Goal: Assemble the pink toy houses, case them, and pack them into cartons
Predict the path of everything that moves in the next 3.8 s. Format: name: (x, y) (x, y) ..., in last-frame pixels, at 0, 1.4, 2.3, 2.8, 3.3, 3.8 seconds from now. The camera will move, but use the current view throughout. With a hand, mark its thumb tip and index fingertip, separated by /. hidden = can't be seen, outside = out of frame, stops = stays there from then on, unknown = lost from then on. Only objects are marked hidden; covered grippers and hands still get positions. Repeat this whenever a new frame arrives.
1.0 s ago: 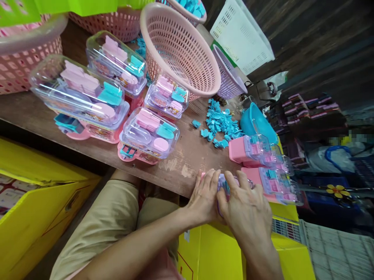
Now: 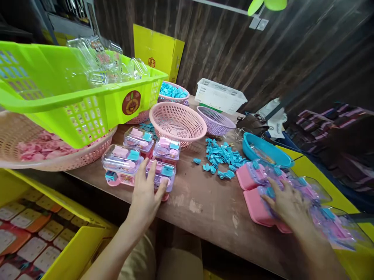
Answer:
pink toy house with clear lid: (160, 177) (227, 213) (224, 206) (228, 215) (237, 177) (233, 176)
pink toy house with clear lid: (167, 151) (167, 151) (167, 151) (167, 151) (169, 152) (206, 195)
left hand: (167, 180)/(160, 161) (237, 241)/(209, 187) (233, 235)/(214, 190) (233, 245)/(212, 188) (170, 154)/(172, 137) (215, 224)/(192, 172)
right hand: (259, 187)/(260, 181) (218, 199)/(216, 188) (216, 203)/(213, 194) (225, 199)/(224, 183) (231, 164)/(233, 155) (209, 190)/(209, 174)

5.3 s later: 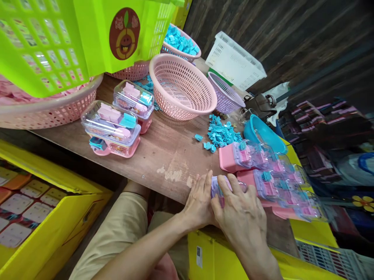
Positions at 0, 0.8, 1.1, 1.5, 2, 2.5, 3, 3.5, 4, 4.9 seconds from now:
pink toy house with clear lid: (220, 191) (221, 193) (238, 187) (246, 186) stops
pink toy house with clear lid: (112, 129) (112, 129) (112, 130) (135, 141) (197, 176) (207, 183) (207, 185) (205, 181) (203, 180) (218, 153)
left hand: (220, 207)/(212, 172) (226, 226)/(210, 171) (148, 145)/(128, 111) (132, 146)/(120, 128) (204, 207)/(181, 155) (214, 210)/(191, 163) (214, 213)/(195, 163) (213, 204)/(198, 163) (208, 198)/(199, 164) (129, 90)/(112, 59)
right hand: (220, 193)/(216, 177) (219, 192)/(222, 172) (243, 183)/(249, 168) (184, 180)/(187, 159) (198, 171)/(199, 152) (203, 178)/(205, 162) (204, 181)/(204, 166) (202, 181)/(199, 168) (201, 180)/(198, 171) (221, 141)/(225, 129)

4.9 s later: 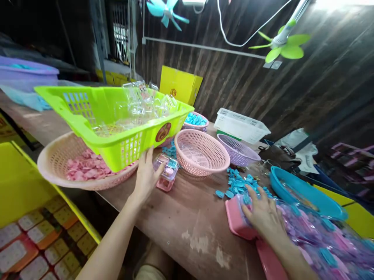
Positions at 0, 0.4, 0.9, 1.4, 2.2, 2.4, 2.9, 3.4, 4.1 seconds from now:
pink toy house with clear lid: (280, 261) (280, 261) (280, 261) (280, 261) (280, 261) (280, 261) (280, 261) (280, 261) outside
pink toy house with clear lid: (165, 172) (183, 201) (230, 249) (233, 249) (235, 248) (231, 244) (238, 251) (218, 241) (204, 240)
left hand: (165, 163)/(157, 147) (183, 192)/(178, 183) outside/(205, 225) outside/(213, 219) outside/(218, 221) (242, 275)/(222, 223) outside/(216, 219) outside/(209, 216) (245, 250)/(212, 235)
right hand: (243, 201)/(244, 187) (207, 215)/(208, 195) (224, 222)/(220, 213) (223, 234)/(221, 219) (225, 240)/(222, 228) (221, 240)/(219, 232) (222, 236)/(218, 227) (217, 224)/(211, 213) (292, 255)/(288, 242)

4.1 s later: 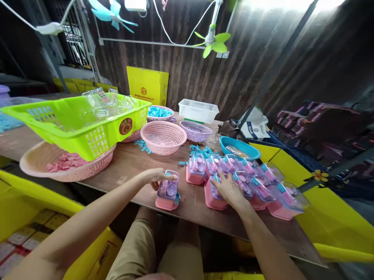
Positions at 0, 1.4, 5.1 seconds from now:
pink toy house with clear lid: (217, 192) (211, 198) outside
pink toy house with clear lid: (168, 190) (169, 185) outside
left hand: (180, 179)/(169, 182) (178, 179)/(174, 183) outside
right hand: (213, 178)/(215, 174) (220, 204)/(208, 188) outside

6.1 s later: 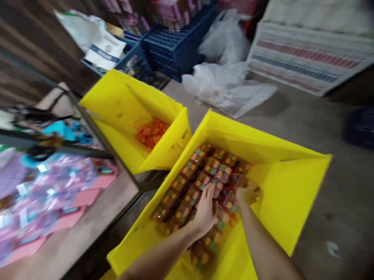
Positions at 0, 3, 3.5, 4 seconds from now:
left hand: (213, 200)/(213, 184) (216, 142)/(214, 140) (213, 142)/(213, 138) (174, 188)/(170, 170)

